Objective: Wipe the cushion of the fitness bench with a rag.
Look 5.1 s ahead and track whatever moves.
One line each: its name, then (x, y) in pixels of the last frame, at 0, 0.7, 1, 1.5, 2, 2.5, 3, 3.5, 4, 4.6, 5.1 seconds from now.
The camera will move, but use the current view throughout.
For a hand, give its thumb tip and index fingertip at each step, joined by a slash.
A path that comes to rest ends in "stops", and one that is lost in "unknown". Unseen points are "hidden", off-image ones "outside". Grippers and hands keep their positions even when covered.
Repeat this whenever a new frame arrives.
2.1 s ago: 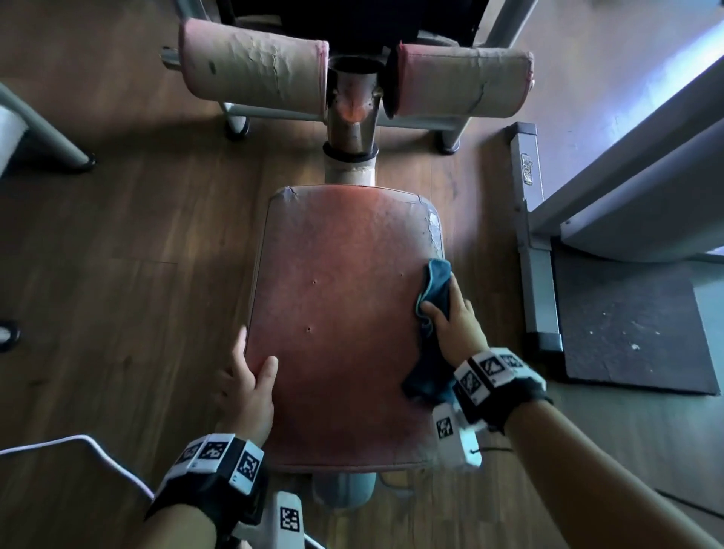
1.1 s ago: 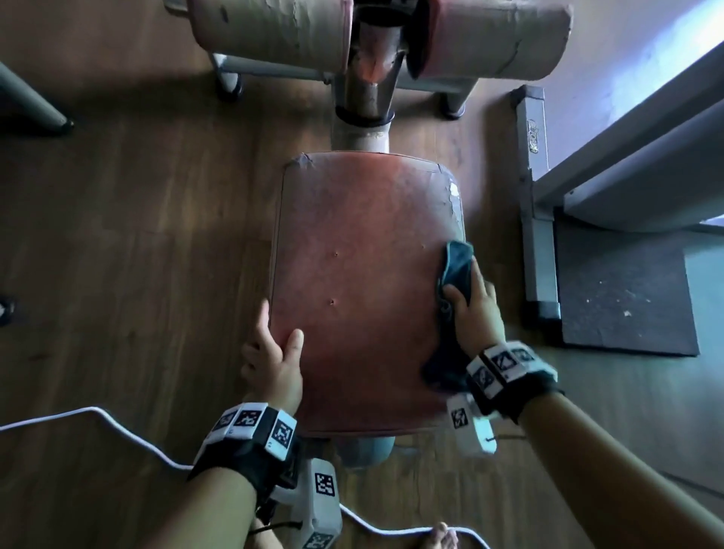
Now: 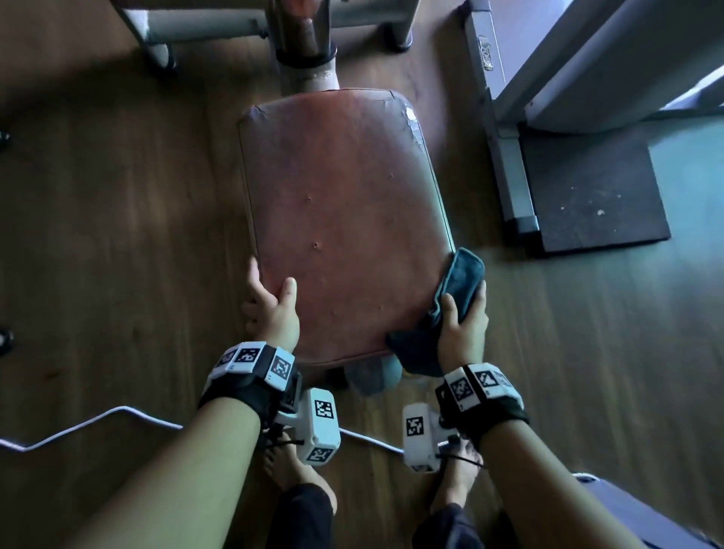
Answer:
dark blue rag: (443, 314) (399, 337) (410, 324) (382, 308) (388, 312) (356, 324) (336, 334) (330, 342) (330, 353) (331, 230) (358, 292)
left hand: (286, 275)/(250, 259) (280, 283)/(251, 256) (274, 290)/(254, 261) (340, 298)/(317, 259) (392, 319)/(369, 271) (391, 304)/(311, 304) (337, 322)/(279, 339) (324, 346)/(277, 365) (322, 330)/(261, 363) (347, 254)/(330, 211) (357, 324)/(348, 291)
right hand: (446, 295)/(482, 280) (421, 318)/(453, 331) (404, 309)/(453, 296) (419, 263)/(428, 220) (436, 260)/(450, 251) (401, 257)/(451, 252) (405, 254)/(455, 240) (405, 254)/(453, 240) (405, 255)/(453, 240) (418, 281)/(453, 239) (455, 337)/(453, 296)

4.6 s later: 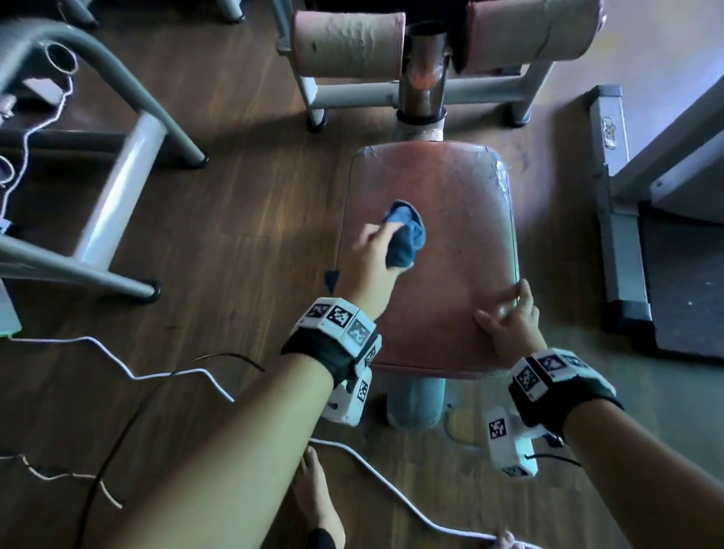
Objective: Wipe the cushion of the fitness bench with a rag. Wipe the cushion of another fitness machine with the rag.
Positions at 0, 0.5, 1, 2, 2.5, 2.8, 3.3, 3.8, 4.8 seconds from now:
dark blue rag: (398, 238) (410, 301) (439, 306) hidden hidden hidden hidden hidden hidden
left hand: (408, 264)/(402, 225) (403, 332)/(402, 301) (418, 359)/(436, 303) unknown
right hand: (475, 314)/(522, 284) (500, 377)/(508, 337) (507, 360)/(513, 329) unknown

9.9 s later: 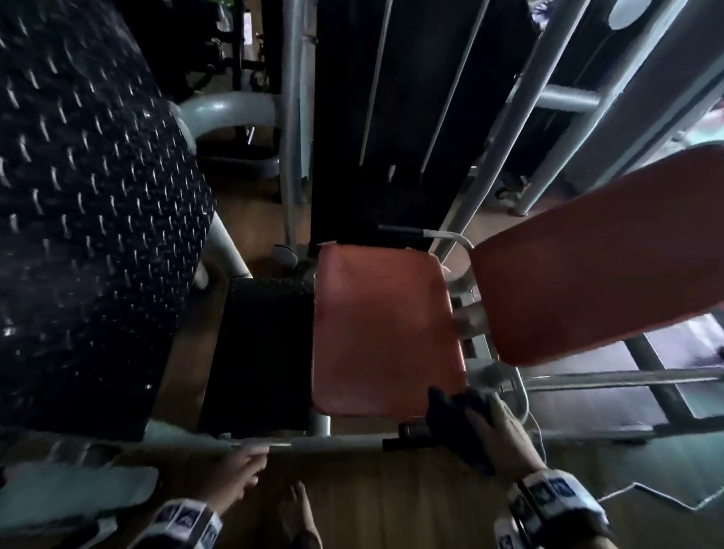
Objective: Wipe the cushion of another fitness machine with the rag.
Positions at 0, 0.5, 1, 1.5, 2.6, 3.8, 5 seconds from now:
dark blue rag: hidden (462, 321) (453, 360) (435, 367) (427, 343) (437, 347) (452, 378)

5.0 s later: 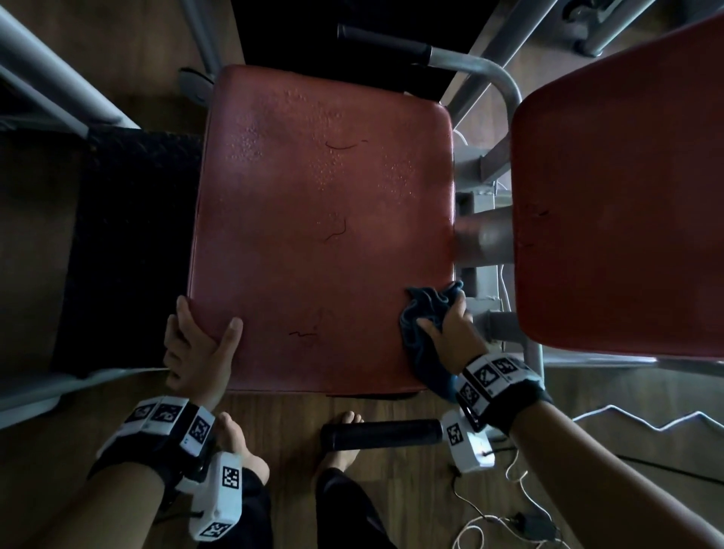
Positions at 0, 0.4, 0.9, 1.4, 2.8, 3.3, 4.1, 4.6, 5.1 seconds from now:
dark blue rag: (430, 337) (428, 344) (425, 271) (424, 265) hidden (421, 165) (402, 214) (381, 299) (375, 332)
right hand: (419, 317)/(460, 291) (422, 328)/(460, 302) (418, 260)/(455, 235) (413, 254)/(452, 228) unknown

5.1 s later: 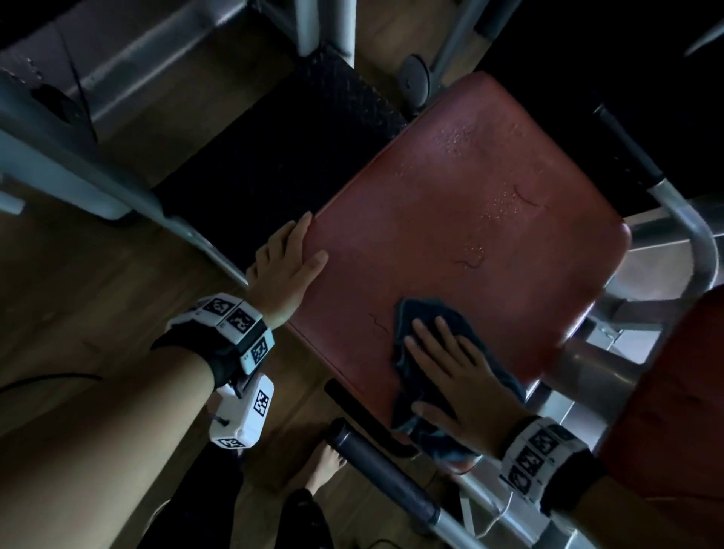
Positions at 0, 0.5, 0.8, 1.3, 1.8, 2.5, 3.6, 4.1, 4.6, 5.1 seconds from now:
dark blue rag: (443, 374) (435, 373) (424, 366) (408, 382) (409, 385) (376, 349) (402, 333) (399, 241) (405, 241) (427, 354)
left hand: (323, 251)/(307, 212) (320, 249)/(306, 212) (323, 249)/(306, 213) (322, 249)/(307, 213) (321, 249)/(307, 213) (256, 239)/(282, 243) (277, 257)/(287, 249) (313, 235)/(292, 215) (322, 243)/(304, 217) (331, 235)/(302, 222)
right hand: (413, 401)/(411, 340) (408, 382)/(401, 331) (407, 353)/(400, 306) (394, 358)/(382, 314) (392, 367)/(376, 326) (357, 399)/(321, 346) (391, 386)/(363, 342) (361, 220)/(370, 176) (372, 241)/(373, 208) (406, 374)/(435, 308)

